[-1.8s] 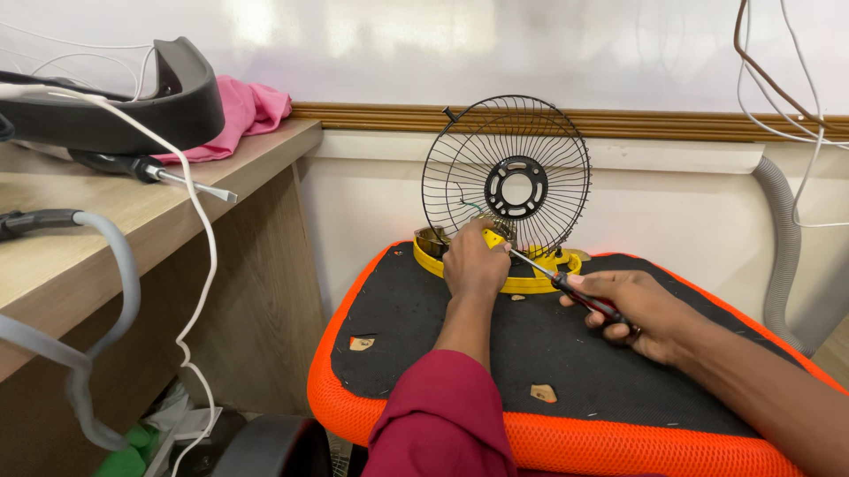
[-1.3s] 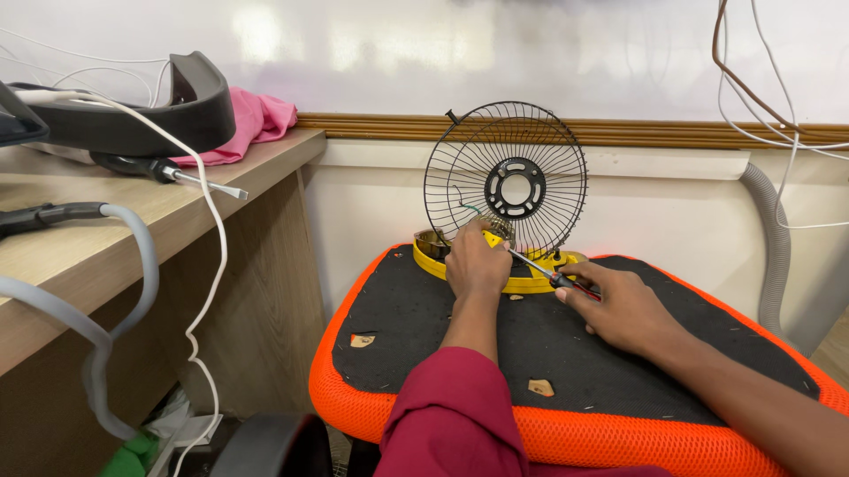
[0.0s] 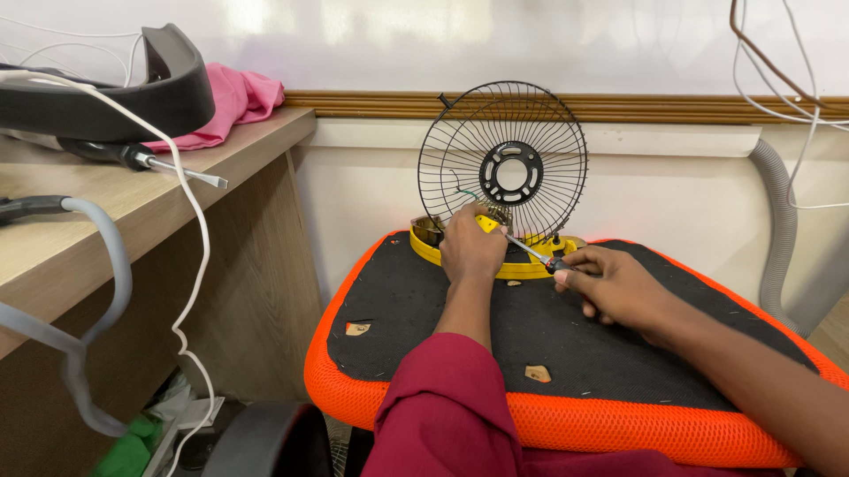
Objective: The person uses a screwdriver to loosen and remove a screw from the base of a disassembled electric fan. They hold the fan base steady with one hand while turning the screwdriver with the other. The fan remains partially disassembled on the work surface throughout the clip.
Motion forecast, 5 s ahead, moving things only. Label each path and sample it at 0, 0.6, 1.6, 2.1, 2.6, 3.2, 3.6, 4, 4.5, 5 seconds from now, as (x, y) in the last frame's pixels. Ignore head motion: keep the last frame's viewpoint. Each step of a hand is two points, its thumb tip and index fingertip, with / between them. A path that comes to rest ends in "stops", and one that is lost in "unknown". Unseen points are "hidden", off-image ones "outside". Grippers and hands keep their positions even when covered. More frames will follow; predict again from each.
left hand: (502, 231)/(481, 212) (504, 226)/(481, 205) (502, 228)/(467, 194) (501, 227)/(481, 203) stops
right hand: (559, 277)/(563, 271) (568, 286)/(569, 258) (557, 277)/(567, 257) (555, 281)/(559, 270) (563, 263)/(556, 287) (553, 278)/(559, 256) (571, 261)/(561, 283) (562, 280)/(573, 254) (563, 265)/(565, 261) (572, 254)/(558, 278)

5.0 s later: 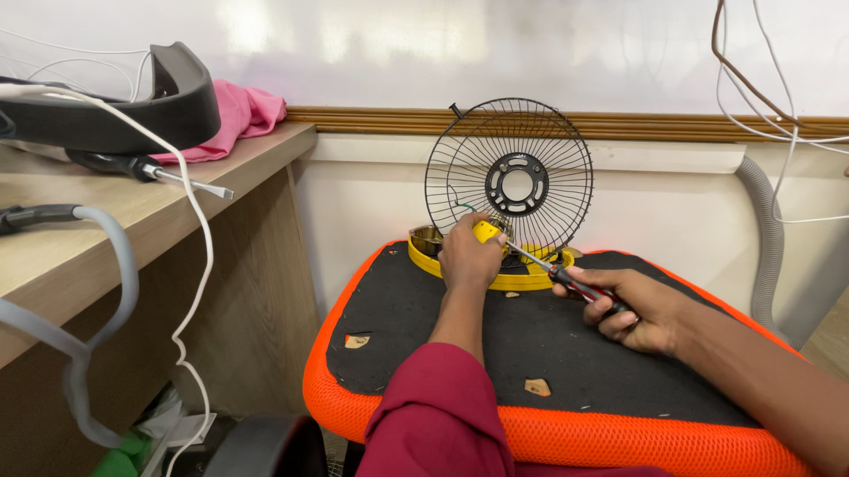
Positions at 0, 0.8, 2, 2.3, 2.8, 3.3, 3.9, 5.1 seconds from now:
right hand: (568, 268)/(554, 291) (565, 271)/(559, 289) (561, 284)/(569, 268) (571, 270)/(564, 284) (571, 268)/(564, 287) (556, 296)/(569, 263) (560, 288)/(569, 264) (560, 290)/(564, 261)

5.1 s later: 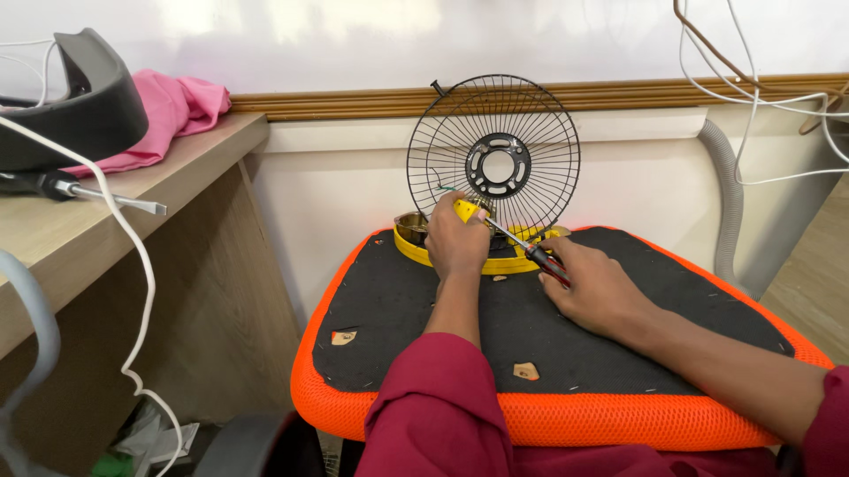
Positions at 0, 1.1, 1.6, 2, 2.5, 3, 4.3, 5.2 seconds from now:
left hand: (481, 212)/(459, 195) (462, 181)/(448, 186) (459, 187)/(462, 190) (469, 186)/(466, 189) (472, 182)/(466, 194) (463, 192)/(457, 199) (468, 202)/(456, 213) (469, 200)/(453, 209)
right hand: (538, 275)/(540, 244) (547, 267)/(545, 226) (537, 262)/(525, 260) (538, 258)/(540, 242) (541, 269)/(553, 251) (543, 266)/(558, 232) (539, 267)/(540, 253) (547, 250)/(547, 263)

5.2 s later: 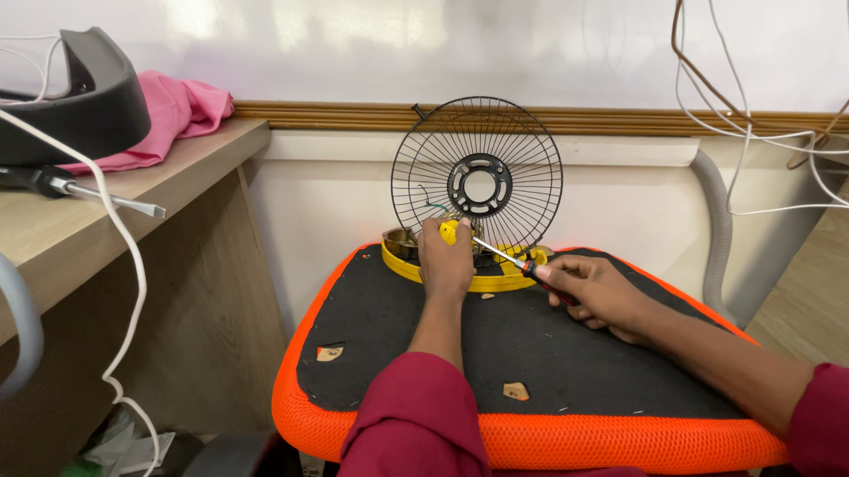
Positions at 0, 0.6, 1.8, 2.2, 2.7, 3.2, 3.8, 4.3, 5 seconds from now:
red and black screwdriver: (533, 272) (534, 259) (523, 255) (520, 228) (520, 234) (518, 236) (521, 236) stops
small yellow plastic fan part: (452, 232) (446, 222) (443, 218) (439, 217) (439, 220) (434, 228) (435, 230) (440, 226) (434, 221)
left hand: (466, 219)/(450, 226) (455, 209)/(438, 211) (443, 196)/(439, 209) (433, 198)/(421, 210) (440, 206)/(429, 212) (429, 210)/(424, 215) (429, 212)/(428, 213) (442, 212)/(434, 210) (432, 200)/(433, 203)
right hand: (542, 272)/(541, 285) (536, 275)/(540, 249) (531, 249)/(539, 272) (560, 221)/(555, 220) (570, 221)/(558, 246) (555, 229)/(562, 249) (560, 235)/(566, 234) (569, 229)/(569, 256) (571, 235)/(573, 260)

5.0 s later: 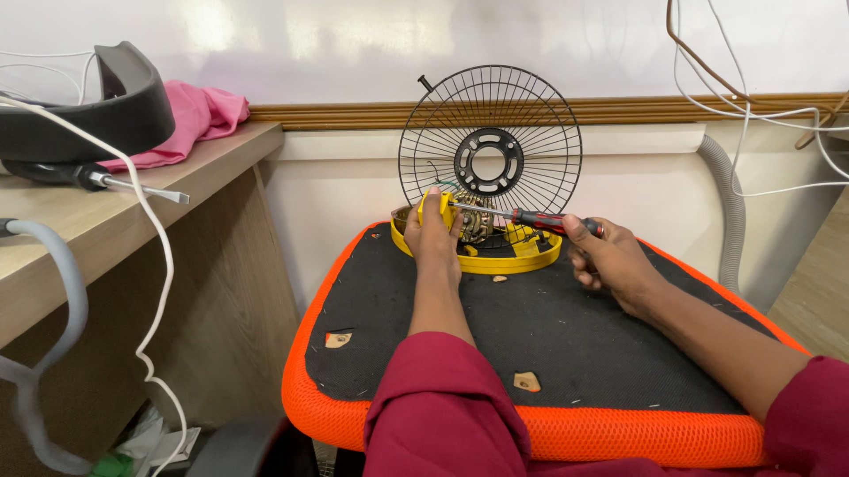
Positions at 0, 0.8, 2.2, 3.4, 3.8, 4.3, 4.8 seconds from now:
right hand: (568, 217)/(572, 243) (563, 224)/(566, 230) (562, 219)/(568, 247) (567, 216)/(574, 248) (562, 224)/(561, 236) (555, 227)/(558, 233) (552, 225)/(551, 222)

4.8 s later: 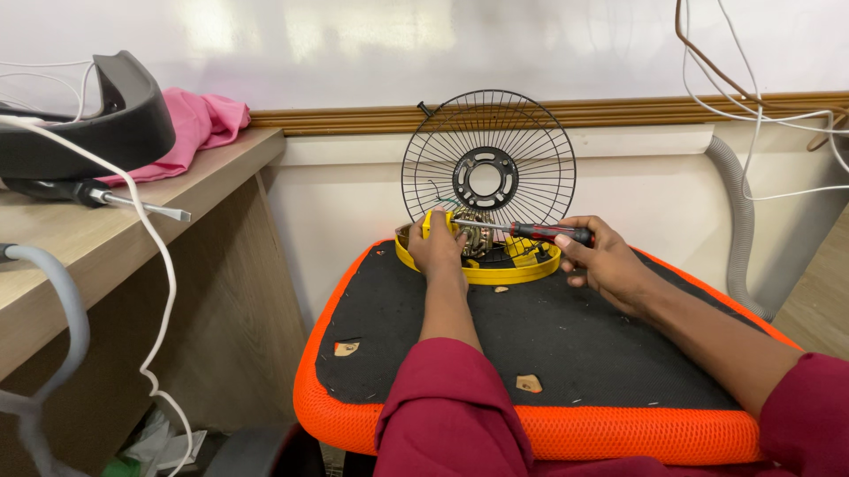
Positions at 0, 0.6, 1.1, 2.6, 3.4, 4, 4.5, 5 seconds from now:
red and black screwdriver: (521, 231) (525, 228) (535, 224) (522, 229) (541, 206) (560, 215) (531, 235) (517, 255)
small yellow plastic fan part: (439, 225) (441, 223) (450, 214) (442, 223) (436, 212) (468, 213) (440, 215) (434, 217)
left hand: (439, 210)/(433, 213) (442, 207)/(438, 211) (453, 199)/(445, 202) (432, 206)/(427, 214) (413, 196)/(423, 194) (465, 181)/(470, 195) (431, 193)/(423, 197) (424, 199)/(415, 207)
right hand: (557, 234)/(556, 230) (561, 236)/(563, 225) (580, 216)/(573, 230) (569, 217)/(565, 248) (572, 233)/(544, 231) (539, 237)/(555, 247) (525, 256)/(546, 268) (517, 279)/(527, 268)

